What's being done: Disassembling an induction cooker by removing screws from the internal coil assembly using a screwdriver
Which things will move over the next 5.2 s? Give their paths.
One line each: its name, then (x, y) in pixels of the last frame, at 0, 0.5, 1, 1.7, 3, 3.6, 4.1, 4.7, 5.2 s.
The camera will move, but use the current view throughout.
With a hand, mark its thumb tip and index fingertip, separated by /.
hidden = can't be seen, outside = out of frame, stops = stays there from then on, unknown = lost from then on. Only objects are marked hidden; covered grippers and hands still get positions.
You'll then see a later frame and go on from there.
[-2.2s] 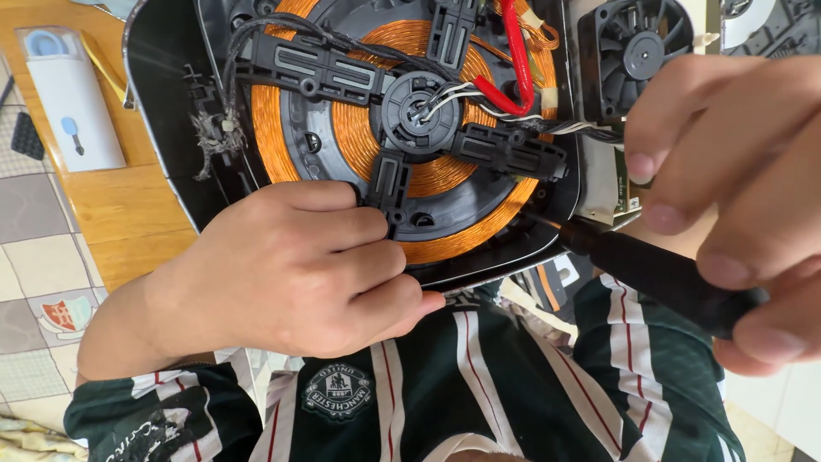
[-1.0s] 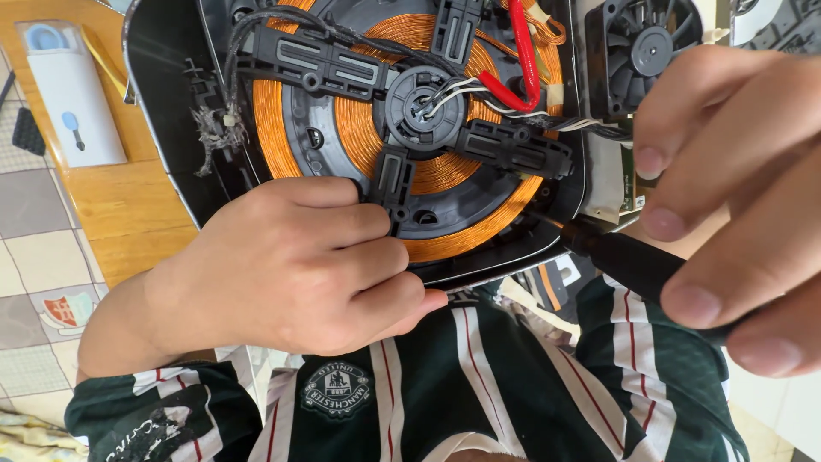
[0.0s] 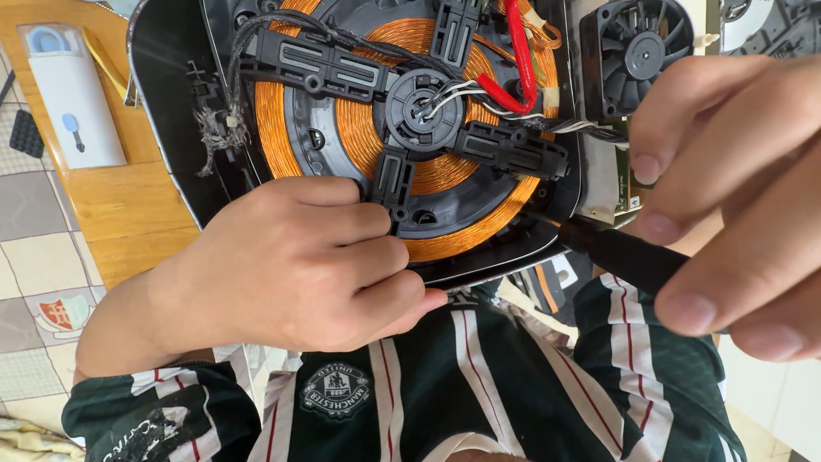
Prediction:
right hand: (757, 340)/(718, 335) (761, 340)/(716, 326) (755, 347)/(744, 328) (751, 352)/(720, 347) (755, 346)/(741, 327) (770, 347)/(738, 343) (755, 335)/(715, 303) (765, 343)/(742, 343) (775, 344)/(740, 342)

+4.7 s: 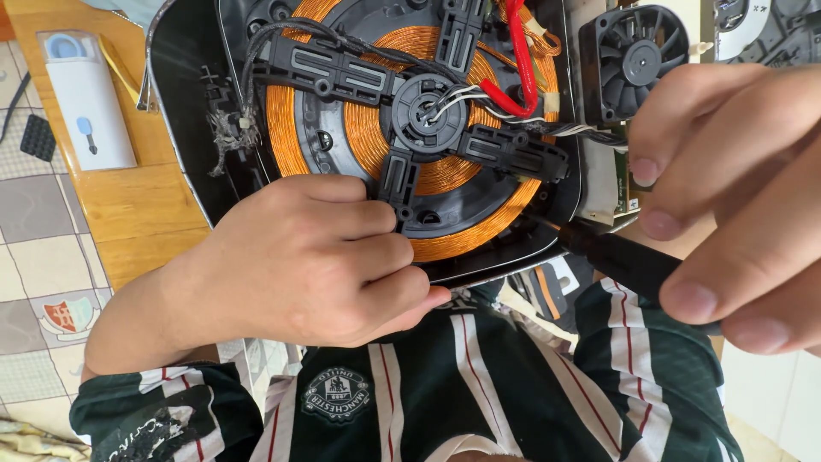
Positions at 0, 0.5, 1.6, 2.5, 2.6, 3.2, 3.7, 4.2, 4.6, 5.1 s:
right hand: (756, 337)/(733, 337) (766, 339)/(732, 336) (756, 338)/(721, 336) (741, 338)/(741, 345) (757, 339)/(737, 349) (744, 347)/(728, 355) (716, 345)/(672, 310) (737, 340)/(725, 336) (713, 350)/(734, 347) (712, 348)/(687, 283)

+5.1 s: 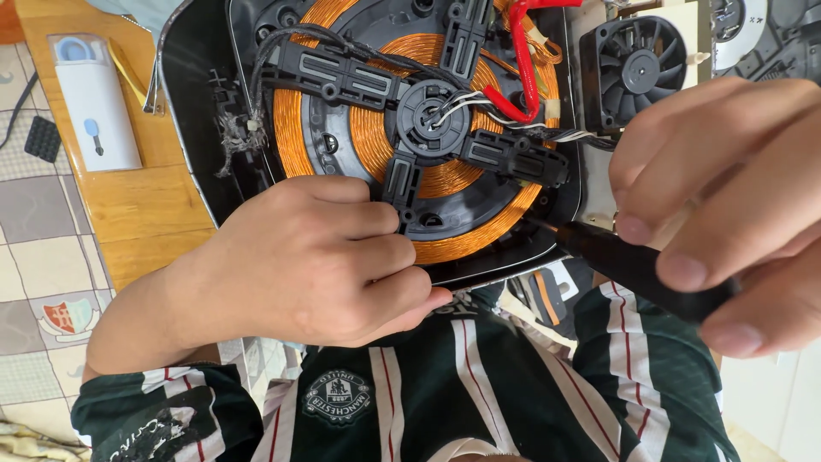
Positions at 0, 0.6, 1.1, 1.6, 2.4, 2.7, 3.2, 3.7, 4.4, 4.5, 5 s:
black screwdriver: (636, 267) (631, 261) (628, 262) (632, 259) (658, 246) (655, 246) (668, 239) (655, 271) (640, 251) stops
right hand: (710, 347)/(686, 283) (739, 334)/(717, 318) (757, 335)/(732, 339) (756, 336)/(736, 339) (780, 311)/(756, 279) (772, 318)/(766, 295) (775, 307)/(764, 279) (740, 339)/(729, 281) (767, 308)/(688, 279) (755, 319)/(705, 275) (780, 318)/(755, 305)

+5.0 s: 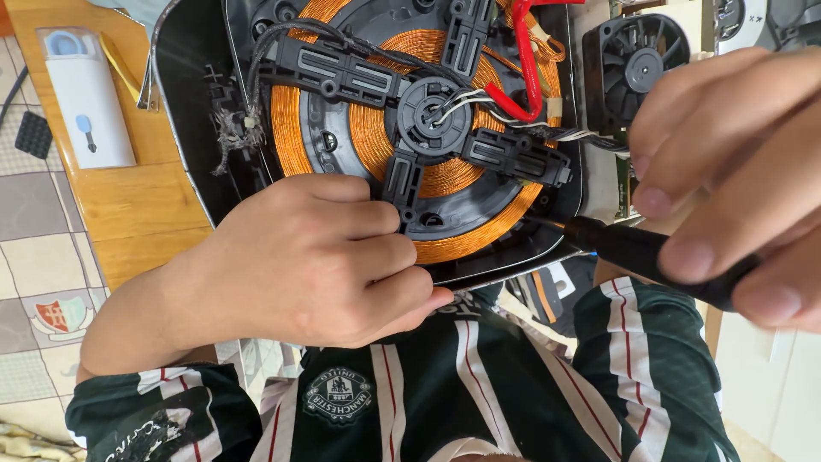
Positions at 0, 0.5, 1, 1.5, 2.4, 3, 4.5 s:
black screwdriver: (641, 253) (649, 257) (642, 277) (617, 234) (652, 239) (664, 234) (677, 230)
opened induction cooker with copper coil: (432, 123) (433, 122) (432, 123) (435, 120) (427, 115) (415, 114) (406, 117)
left hand: (459, 294)/(366, 284) (458, 293)/(366, 284) (457, 293)/(362, 284) (458, 294)/(368, 283) (455, 278)/(358, 298) (569, 228)/(541, 238) (557, 222)/(511, 252)
right hand: (777, 322)/(752, 309) (781, 330)/(761, 321) (707, 360)/(742, 345) (592, 281)/(625, 253) (664, 285)/(747, 275) (703, 298)/(759, 266) (772, 257)/(769, 265)

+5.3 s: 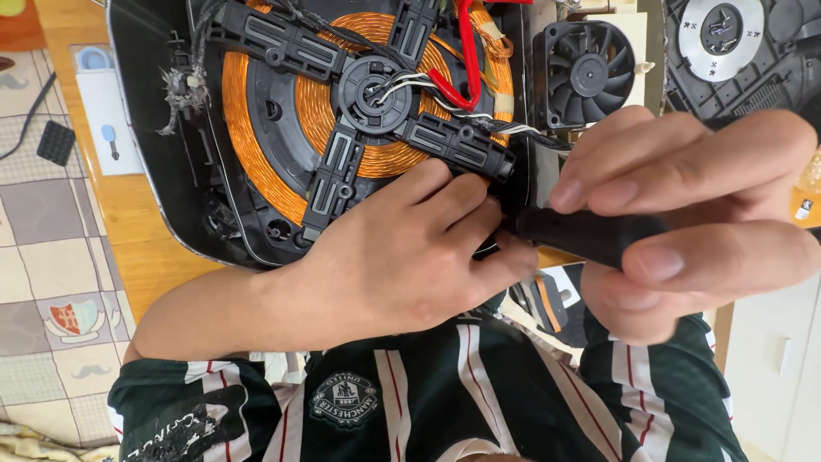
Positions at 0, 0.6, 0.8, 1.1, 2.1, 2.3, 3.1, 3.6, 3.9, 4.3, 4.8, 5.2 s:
black screwdriver: (584, 235) (599, 237) (614, 246) (599, 252) (603, 279) (608, 278) (602, 273) (606, 267) (594, 263) (614, 263) (611, 267) (610, 271)
left hand: (506, 237)/(494, 245) (505, 233)/(498, 240) (520, 244)/(530, 231) (500, 240)/(525, 229) (482, 243)/(498, 244) (493, 244)/(507, 239) (509, 250)/(512, 235) (508, 253)/(509, 238) (508, 257)/(495, 242) (503, 233)/(528, 229) (488, 237)/(513, 232) (491, 233)/(522, 230)
right hand: (612, 272)/(657, 261) (624, 284)/(673, 283) (672, 295)/(669, 282) (635, 300)/(662, 294) (660, 333)/(660, 346) (656, 325)/(668, 330) (669, 311)/(671, 317) (661, 313)/(671, 317) (628, 323)/(671, 319) (668, 293)/(672, 302) (664, 306)/(662, 315) (648, 319)/(658, 331)

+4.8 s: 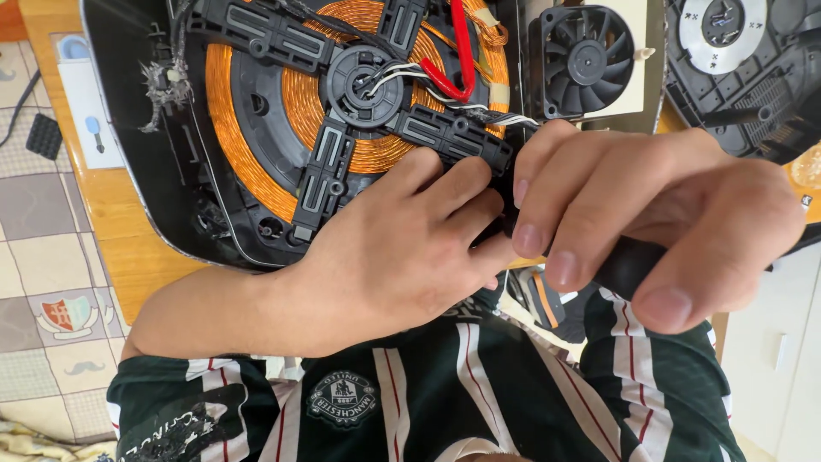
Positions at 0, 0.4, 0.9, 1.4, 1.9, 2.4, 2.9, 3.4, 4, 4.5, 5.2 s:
black screwdriver: (611, 264) (610, 269) (608, 261) (609, 261) (600, 259) (595, 264) (597, 261) (597, 256) (625, 242) (603, 232) (621, 245)
left hand: (486, 234)/(511, 228) (489, 229)/(520, 226) (497, 233)/(514, 226) (491, 233)/(510, 227) (505, 236)/(496, 236) (494, 238)/(495, 236) (493, 237)/(497, 237) (501, 233)/(501, 228) (508, 246)/(492, 230) (509, 249)/(501, 224) (504, 264)/(496, 229)
right hand: (665, 304)/(663, 314) (649, 317)/(659, 331) (664, 310)/(661, 316) (666, 299)/(664, 304) (694, 317)/(681, 317) (665, 320)/(670, 320) (679, 310)/(684, 310) (670, 295)/(679, 301) (663, 293)/(677, 307) (700, 269)/(696, 286) (687, 268)/(694, 282)

